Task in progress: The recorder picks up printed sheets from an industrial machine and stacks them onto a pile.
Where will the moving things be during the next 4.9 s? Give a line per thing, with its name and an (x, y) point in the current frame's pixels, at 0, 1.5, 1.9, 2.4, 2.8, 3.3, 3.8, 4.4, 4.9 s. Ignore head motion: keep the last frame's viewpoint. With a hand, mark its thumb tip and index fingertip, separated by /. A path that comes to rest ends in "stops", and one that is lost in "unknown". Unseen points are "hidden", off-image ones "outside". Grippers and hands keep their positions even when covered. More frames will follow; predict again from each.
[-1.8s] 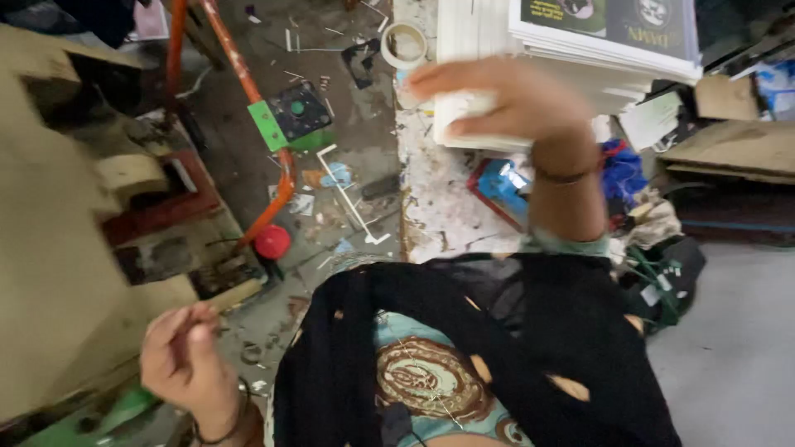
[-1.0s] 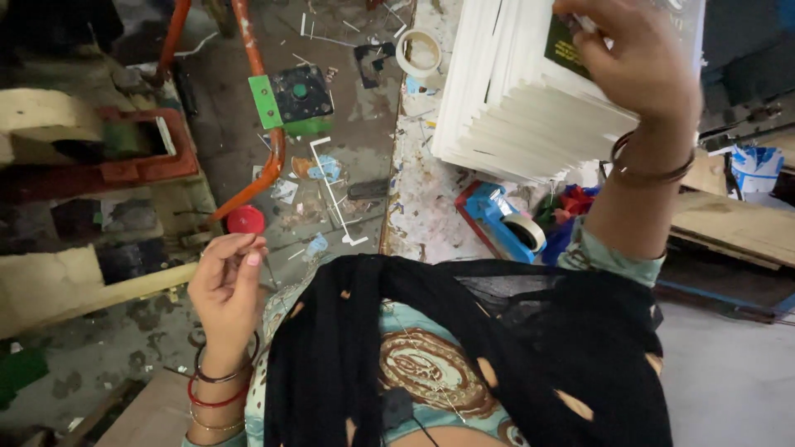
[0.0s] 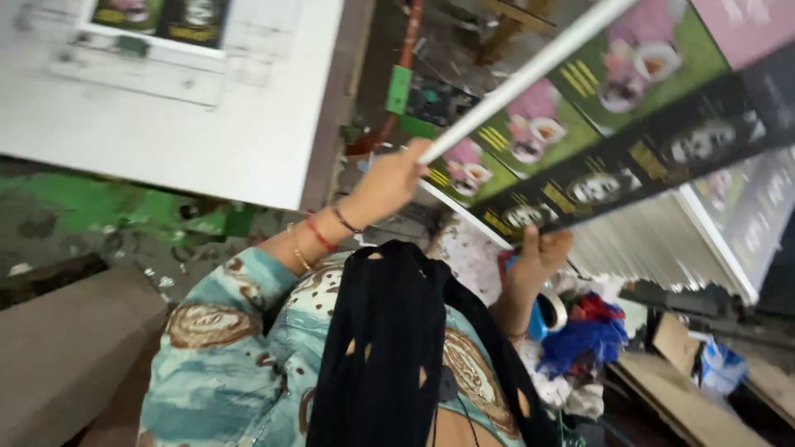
printed sheet with green, pink and black panels: (634, 112) outside outside outside outside stops
printed sheet with green, pink and black panels: (752, 211) (752, 211) (752, 211) (752, 211) (752, 211) (752, 211) (752, 211) (786, 185) (779, 177)
left hand: (424, 167)/(427, 146) (111, 26)/(103, 22) (113, 29)/(96, 21) (109, 38)/(93, 33) (56, 64)/(10, 38) outside (252, 199)/(236, 182) (368, 212)/(371, 197) (378, 211)/(383, 196)
right hand: (531, 228)/(550, 224) (213, 16)/outside (221, 30)/(236, 9) (385, 33)/(387, 28) (404, 101)/(432, 87) (380, 101)/(399, 91) (690, 226)/(706, 180) (719, 208)/(723, 176) (729, 203)/(733, 174)

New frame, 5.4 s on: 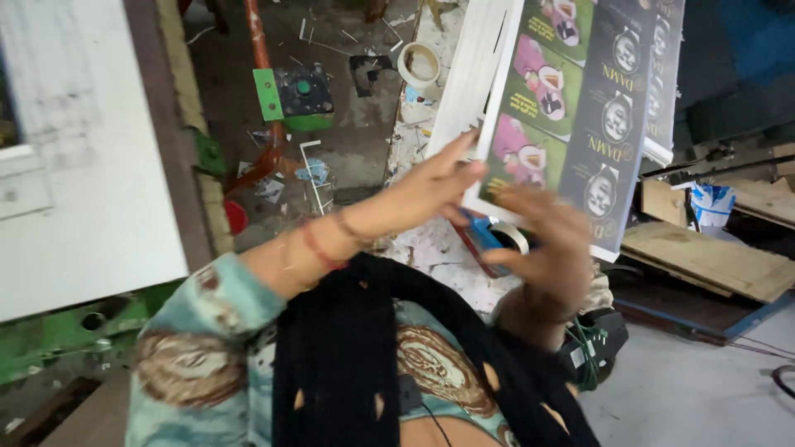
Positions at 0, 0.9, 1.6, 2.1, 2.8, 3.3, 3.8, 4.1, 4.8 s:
printed sheet with green, pink and black panels: (578, 106) outside outside outside outside outside stops
printed sheet with green, pink and black panels: (665, 81) (665, 81) (665, 81) (665, 81) (665, 81) (665, 81) (665, 81) (665, 81) (684, 69)
left hand: (483, 168)/(489, 128) (67, 248)/(66, 254) outside/(1, 237) outside outside outside outside (226, 233)/(220, 224) (360, 226)/(360, 213)
right hand: (481, 228)/(512, 190) (176, 176)/(203, 174) (108, 148)/(110, 132) (108, 81)/(113, 35) (259, 31)/(258, 23) (286, 98)/(297, 75) (300, 114)/(295, 86) (578, 122)/(578, 69) (631, 117)/(636, 83)

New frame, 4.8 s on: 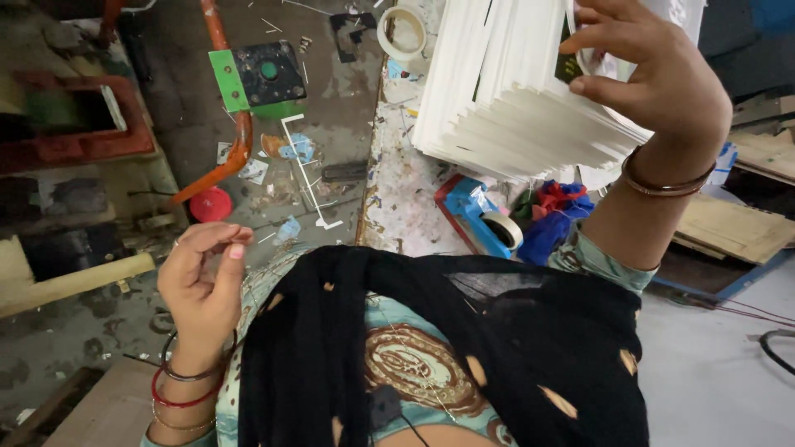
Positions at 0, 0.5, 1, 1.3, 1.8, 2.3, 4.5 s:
printed sheet with green, pink and black panels: (640, 25) (571, 90) outside outside outside outside hidden
left hand: (239, 244)/(236, 230) (445, 203)/(449, 139) (286, 156)/(283, 136) (16, 213)/(3, 205) outside outside outside
right hand: (567, 94)/(570, 50) (481, 244)/(508, 183) (439, 155)/(459, 132) (175, 142)/(201, 142) (18, 200)/(33, 191) outside (264, 124)/(248, 83)

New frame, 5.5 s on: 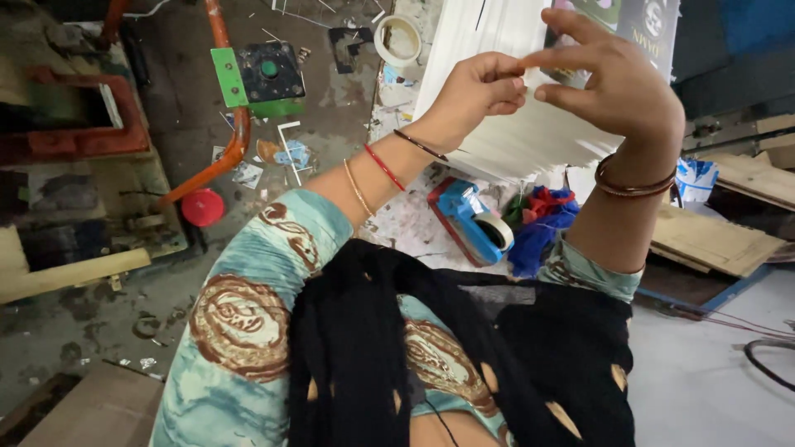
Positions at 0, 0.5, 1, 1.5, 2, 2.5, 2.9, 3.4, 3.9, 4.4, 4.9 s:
printed sheet with green, pink and black panels: (621, 27) (602, 9) (602, 17) (616, 28) (506, 64) outside outside outside outside outside outside
left hand: (520, 80)/(525, 74) (520, 76)/(523, 70) (517, 78)/(517, 69) (591, 55)/(580, 21) (356, 137)/(369, 89) (52, 212)/(40, 213) outside outside outside (103, 321)/(130, 268) (195, 305)/(199, 291)
right hand: (539, 97)/(532, 58) (538, 95)/(532, 56) (548, 78)/(550, 46) (564, 64)/(583, 13) (512, 185)/(546, 167) (157, 157)/(165, 142) (98, 91)/(101, 46) (30, 73)/(33, 30) (173, 30)/(176, 21) (237, 96)/(246, 53) (261, 94)/(264, 61)

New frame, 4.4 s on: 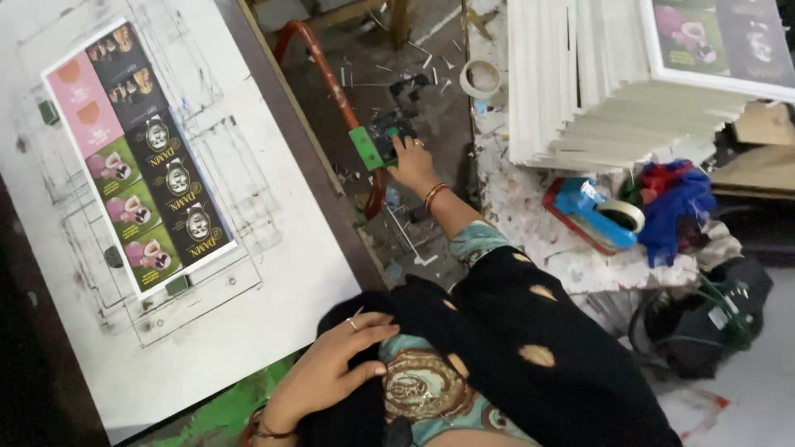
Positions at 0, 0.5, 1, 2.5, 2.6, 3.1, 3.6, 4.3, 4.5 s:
printed sheet with green, pink and black panels: (727, 37) (727, 37) (727, 37) (727, 37) (727, 37) (773, 75) (761, 78) (680, 62) (588, 58)
left hand: (387, 374)/(395, 329) (449, 358)/(451, 346) (548, 327)/(563, 310) (671, 95)/(662, 97) (683, 97)/(676, 98) (682, 101)/(685, 108) (689, 102)/(691, 107) (574, 171)/(570, 168) (438, 197)/(435, 187)
right hand: (389, 170)/(398, 134) (409, 165)/(410, 138) (442, 178)/(431, 157) (715, 127)/(722, 82) (715, 130)/(723, 84) (711, 136)/(718, 89) (730, 115)/(722, 98) (694, 200)/(734, 184) (556, 203)/(570, 193)

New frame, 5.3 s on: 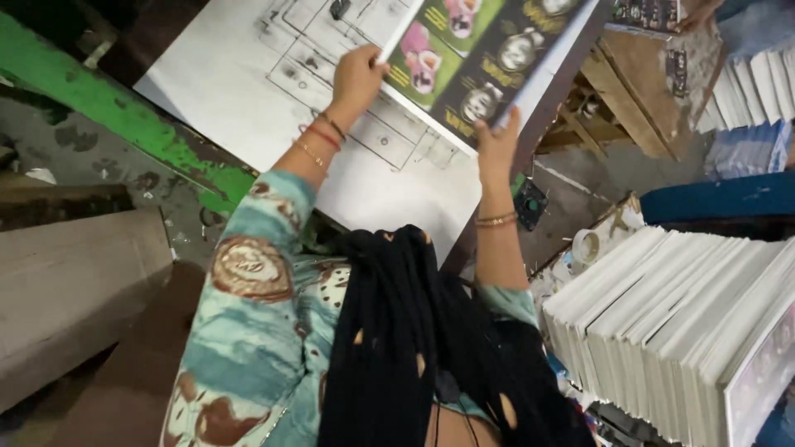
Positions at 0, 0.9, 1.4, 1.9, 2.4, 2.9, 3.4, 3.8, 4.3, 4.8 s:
printed sheet with green, pink and black panels: (497, 31) (419, 31) (346, 7) (346, 7) (346, 7) (346, 7) (346, 7) (346, 7) (346, 7) hidden
printed sheet with green, pink and black panels: (764, 404) (764, 404) (764, 404) (764, 404) (764, 404) (764, 404) (791, 421) (765, 411) (723, 407) (733, 397)
left hand: (388, 67)/(381, 64) (325, 63)/(315, 60) (230, 89)/(206, 63) (310, 223)/(306, 210) (519, 441)/(540, 422) (635, 402)/(632, 399) (739, 386)/(716, 383) (702, 382)/(684, 373) (668, 359)/(663, 362) (665, 368)/(668, 366)
right hand: (477, 127)/(511, 109) (551, 182)/(551, 182) (521, 200)/(550, 196) (487, 201)/(506, 188) (735, 413)/(761, 389) (736, 410)/(763, 387) (740, 414)/(765, 394) outside outside (689, 431)/(724, 443)

